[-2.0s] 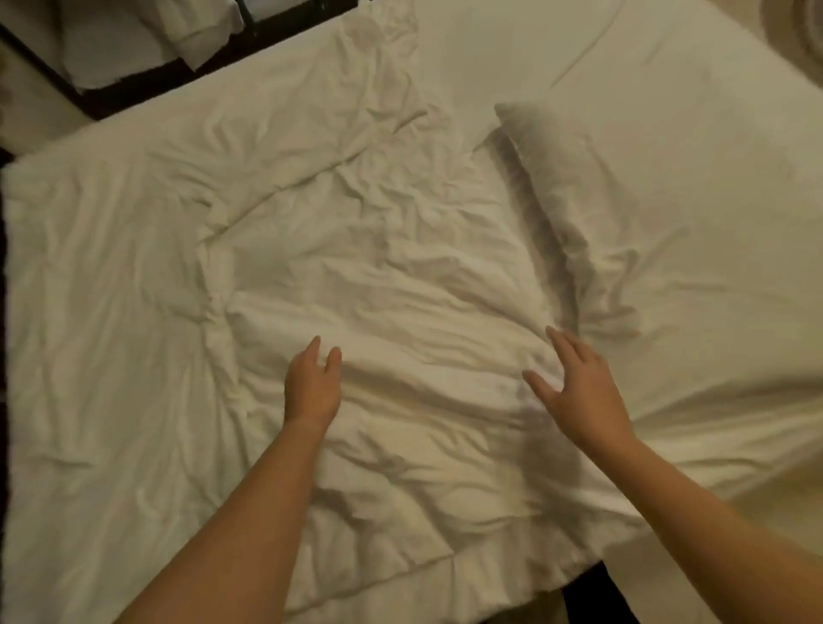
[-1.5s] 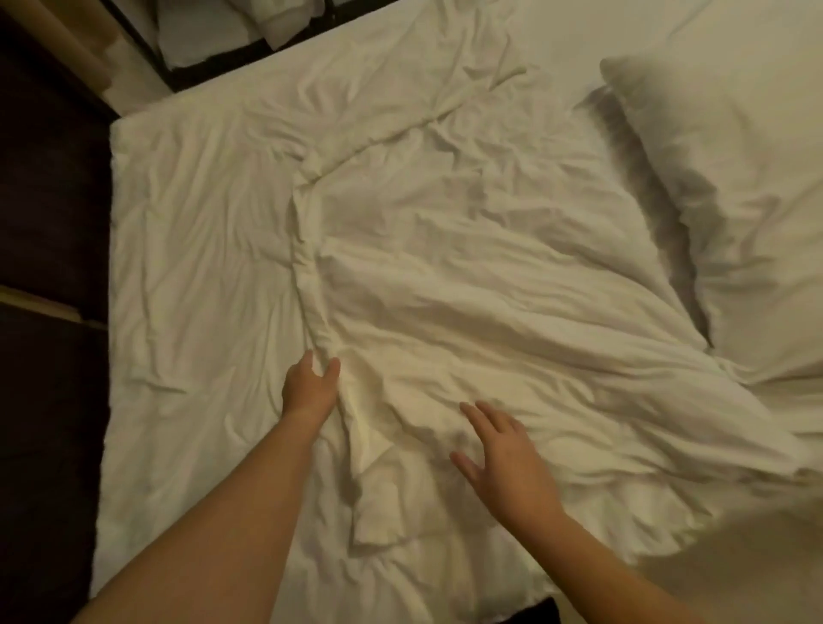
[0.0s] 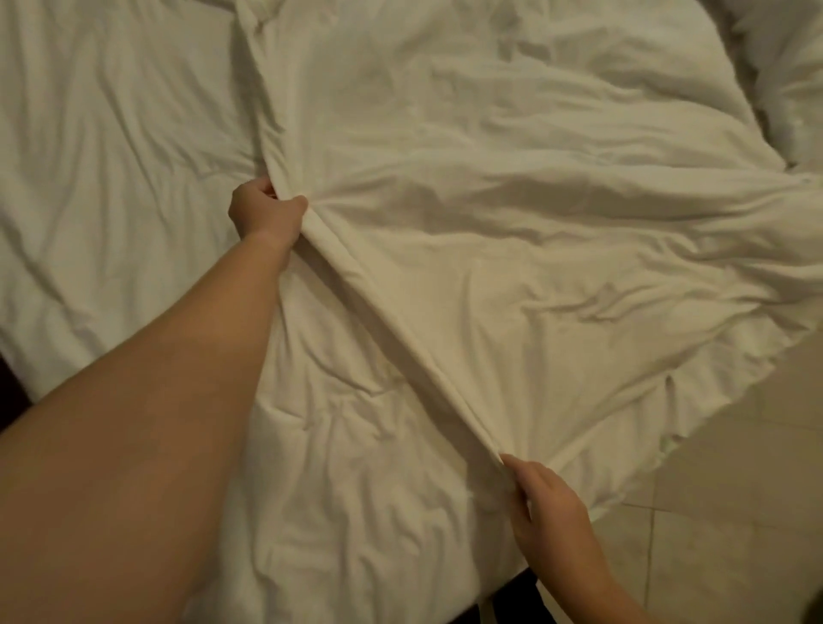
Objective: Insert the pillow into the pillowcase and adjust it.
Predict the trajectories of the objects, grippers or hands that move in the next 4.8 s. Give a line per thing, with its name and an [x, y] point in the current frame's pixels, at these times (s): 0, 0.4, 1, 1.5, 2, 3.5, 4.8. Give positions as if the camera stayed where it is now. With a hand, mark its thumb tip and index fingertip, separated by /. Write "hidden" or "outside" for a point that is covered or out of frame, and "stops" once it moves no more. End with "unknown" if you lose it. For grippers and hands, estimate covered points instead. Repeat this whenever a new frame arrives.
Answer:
white blanket: [399, 244] [396, 246] [332, 348] [303, 353] [324, 347] [339, 351] [253, 160]
left hand: [304, 199]/[292, 187] [219, 186]/[208, 178] outside outside outside/[6, 468] [178, 496]/[151, 457] outside/[611, 539]
right hand: [513, 503]/[497, 463] [465, 582]/[424, 542] outside outside outside outside outside

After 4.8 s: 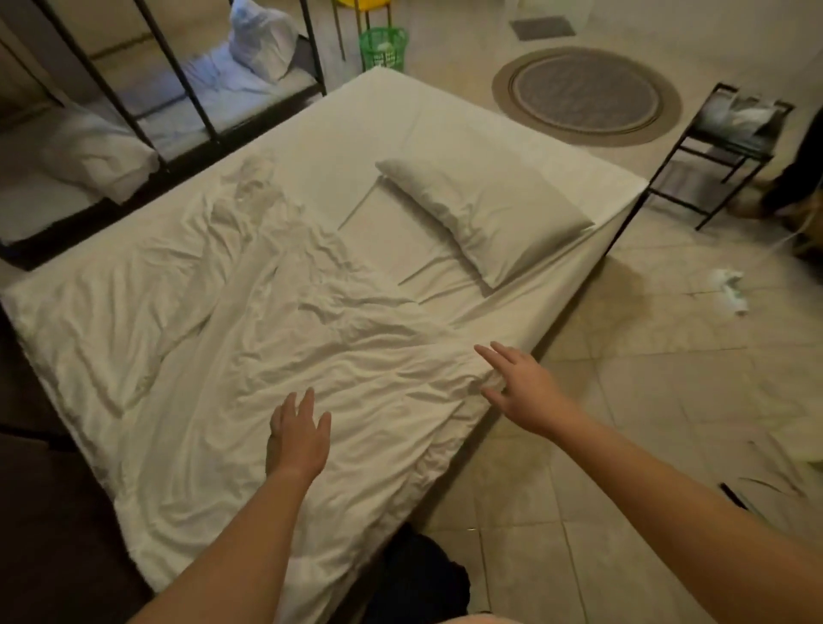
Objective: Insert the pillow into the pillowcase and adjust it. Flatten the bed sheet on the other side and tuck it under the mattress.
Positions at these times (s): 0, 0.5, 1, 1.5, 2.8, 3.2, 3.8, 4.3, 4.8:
left hand: [325, 412]/[309, 390] [429, 279]/[415, 262] [572, 189]/[554, 174] [639, 138]/[618, 128] [648, 45]/[624, 49] [619, 35]/[598, 40] [580, 3]/[562, 11] outside outside
right hand: [482, 387]/[481, 345] [560, 273]/[568, 241] [684, 198]/[692, 174] [729, 139]/[732, 119] [688, 22]/[673, 12] [655, 5]/outside outside outside outside

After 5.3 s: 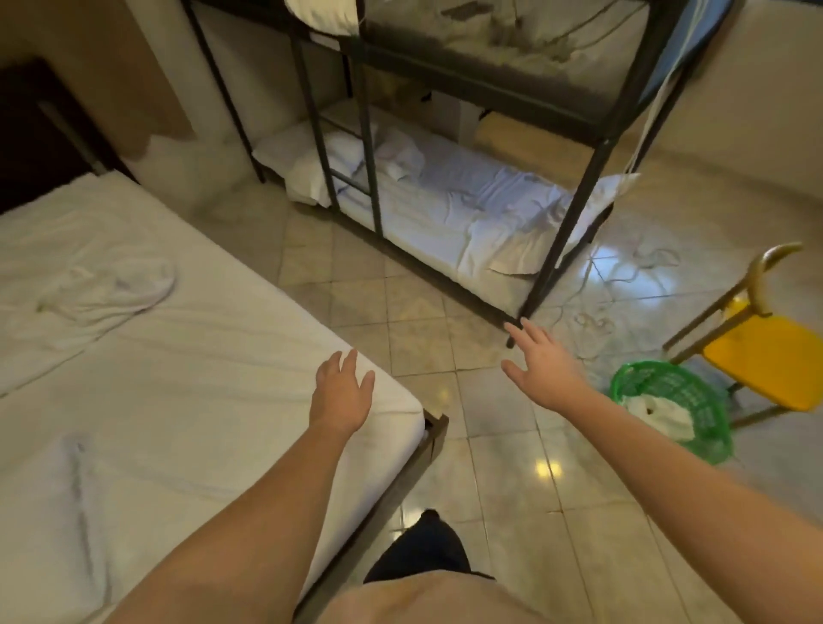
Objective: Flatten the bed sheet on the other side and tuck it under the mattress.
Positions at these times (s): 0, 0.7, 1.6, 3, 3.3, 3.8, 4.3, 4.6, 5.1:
white blanket: [64, 283] [64, 283] [64, 283] [64, 283] [64, 283] [64, 283] outside outside outside
left hand: [367, 370]/[351, 350] [377, 211]/[358, 209] [261, 170]/[242, 177] [65, 213]/[53, 232] [65, 229]/[56, 250] [109, 262]/[105, 283] [121, 287]/[124, 301] [124, 280]/[123, 284] [132, 256]/[124, 257]
right hand: [502, 360]/[510, 323] [462, 189]/[458, 170] [319, 124]/[307, 113] [44, 146]/[23, 149] [15, 182]/outside outside [2, 292]/outside outside outside

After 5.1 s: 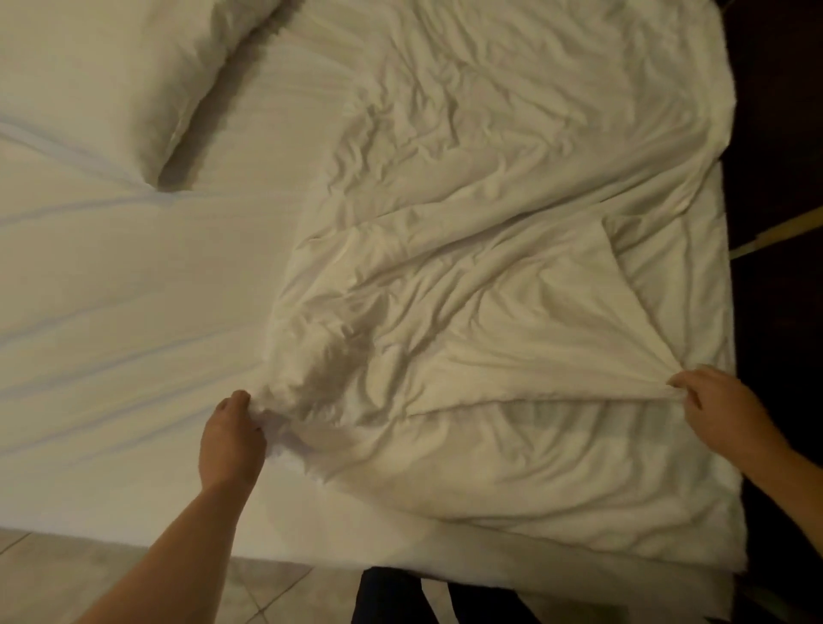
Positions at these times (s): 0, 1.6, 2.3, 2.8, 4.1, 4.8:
white blanket: [527, 244] [510, 265] [523, 282] [534, 296] [526, 315] [524, 325]
left hand: [249, 432]/[254, 420] [295, 464]/[307, 436] unknown
right hand: [699, 401]/[679, 390] [688, 458]/[670, 443] unknown

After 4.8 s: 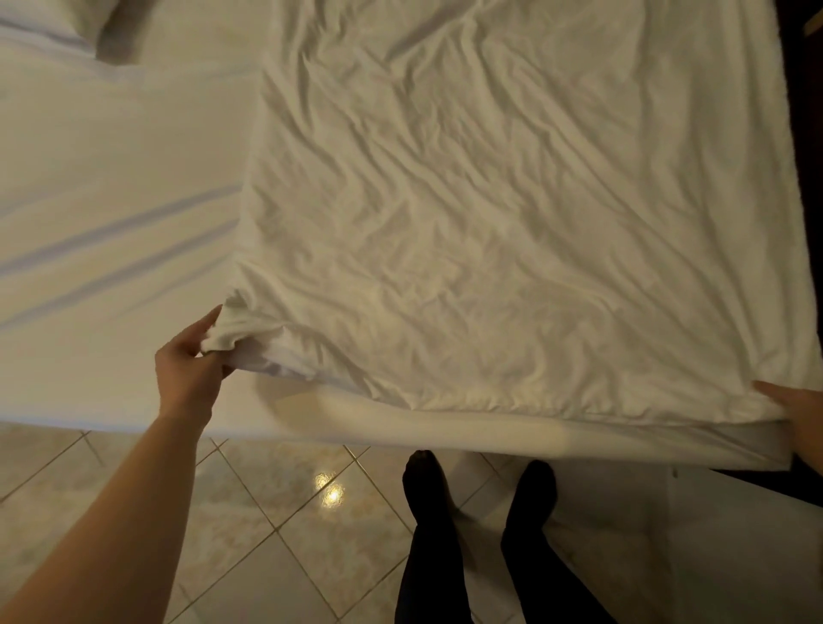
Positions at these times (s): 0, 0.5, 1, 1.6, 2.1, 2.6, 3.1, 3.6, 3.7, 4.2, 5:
white blanket: [521, 161] [519, 161] [520, 166] [503, 178] [495, 179] [503, 192] [502, 199] [506, 200] [506, 194] [553, 111] [663, 215]
left hand: [231, 354]/[224, 311] [189, 398]/[218, 373] [272, 368]/[257, 339] [266, 395]/[240, 384] unknown

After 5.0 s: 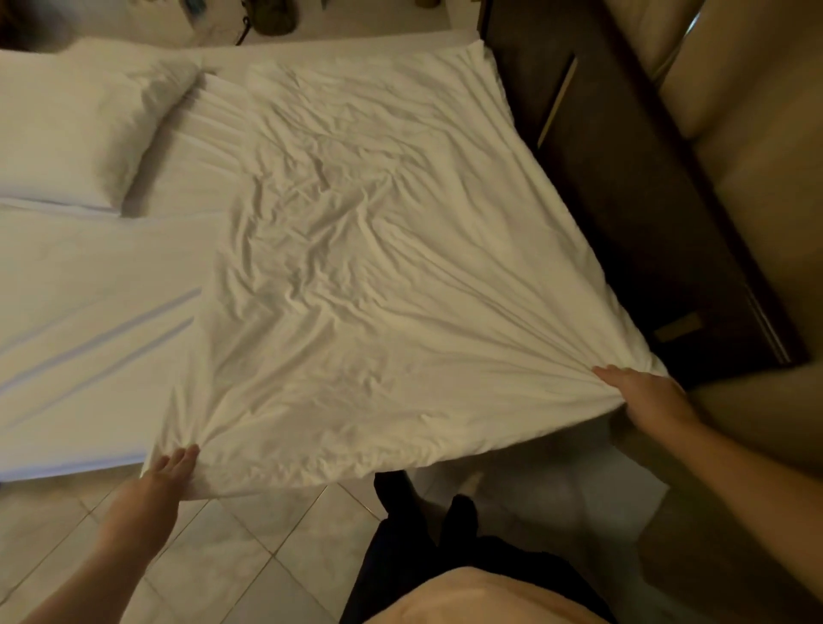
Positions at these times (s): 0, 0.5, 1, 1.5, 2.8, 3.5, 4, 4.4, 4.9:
white blanket: [392, 251] [406, 315] [408, 292] [381, 200] [371, 112] [377, 164] [370, 157] [370, 158] [373, 163]
left hand: [151, 499]/[191, 447] [136, 606]/[177, 541] [101, 567]/[156, 504] [112, 359]/[157, 335] [188, 52]/[172, 19] [290, 196]/[280, 190] [267, 227]/[256, 224] [297, 259]/[274, 227] [268, 262]/[277, 238]
right hand: [593, 370]/[604, 364] [642, 480]/[660, 425] [691, 418]/[638, 384] [589, 278]/[588, 274] [497, 22]/outside [435, 192]/[446, 178] [467, 198]/[482, 187] [457, 233]/[459, 201] [470, 225]/[466, 218]

